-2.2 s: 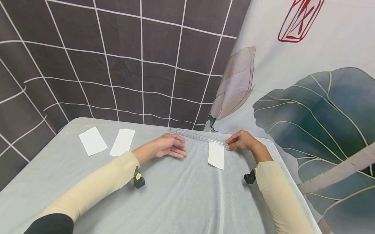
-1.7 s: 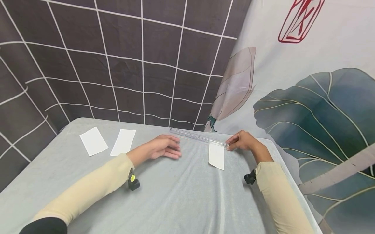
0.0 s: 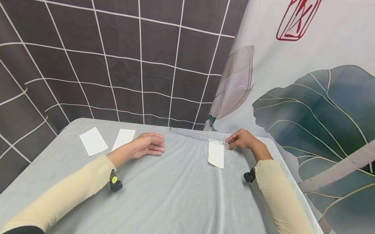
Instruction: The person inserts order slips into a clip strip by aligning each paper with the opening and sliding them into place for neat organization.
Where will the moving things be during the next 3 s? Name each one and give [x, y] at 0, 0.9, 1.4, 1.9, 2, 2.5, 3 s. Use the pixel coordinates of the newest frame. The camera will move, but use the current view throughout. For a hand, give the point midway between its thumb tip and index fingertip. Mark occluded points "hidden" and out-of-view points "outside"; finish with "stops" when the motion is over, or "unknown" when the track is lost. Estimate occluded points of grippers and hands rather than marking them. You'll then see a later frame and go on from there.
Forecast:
left hand: [165, 140] [154, 136] [147, 136] [141, 137] [140, 137] [135, 138] [124, 137]

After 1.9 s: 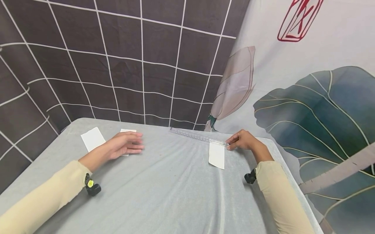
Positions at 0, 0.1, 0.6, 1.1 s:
left hand: [142, 137] [141, 137] [136, 138] [125, 137]

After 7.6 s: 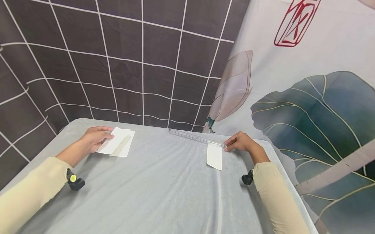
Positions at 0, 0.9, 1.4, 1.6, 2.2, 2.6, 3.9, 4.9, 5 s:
white paper order slip: hidden [124, 141] [128, 141] [129, 141] [132, 142] [134, 143] [145, 143] [154, 142] [154, 142]

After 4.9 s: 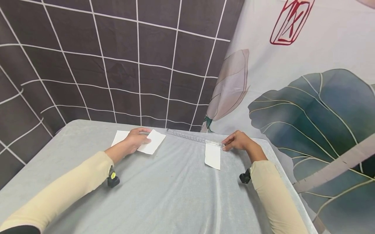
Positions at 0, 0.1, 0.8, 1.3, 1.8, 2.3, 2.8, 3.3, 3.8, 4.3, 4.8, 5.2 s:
white paper order slip: [152, 142] [152, 142] [157, 142] [159, 143] [160, 142] [163, 142] [165, 142] [168, 143] [170, 143] [171, 143] [173, 143] [175, 144]
left hand: [152, 138] [152, 137] [156, 137] [157, 137] [159, 136] [162, 137] [164, 137] [166, 138] [169, 138] [170, 138] [173, 139] [173, 140]

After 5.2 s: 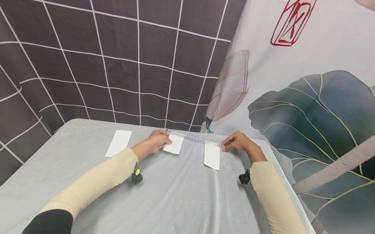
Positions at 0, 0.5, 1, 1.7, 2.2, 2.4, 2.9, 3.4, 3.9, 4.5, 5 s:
white paper order slip: [174, 144] [175, 144] [177, 144] [180, 146] [184, 146] [185, 147] [188, 148] [192, 149] [194, 150] stops
left hand: [173, 140] [175, 141] [176, 141] [180, 141] [182, 142] [184, 142] [187, 143] [190, 144] stops

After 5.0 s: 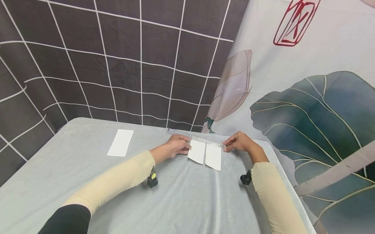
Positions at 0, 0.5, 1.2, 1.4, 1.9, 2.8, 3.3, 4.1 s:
left hand: [193, 145] [183, 144] [172, 143] [169, 143] [162, 143] [148, 143] [144, 141] [129, 141]

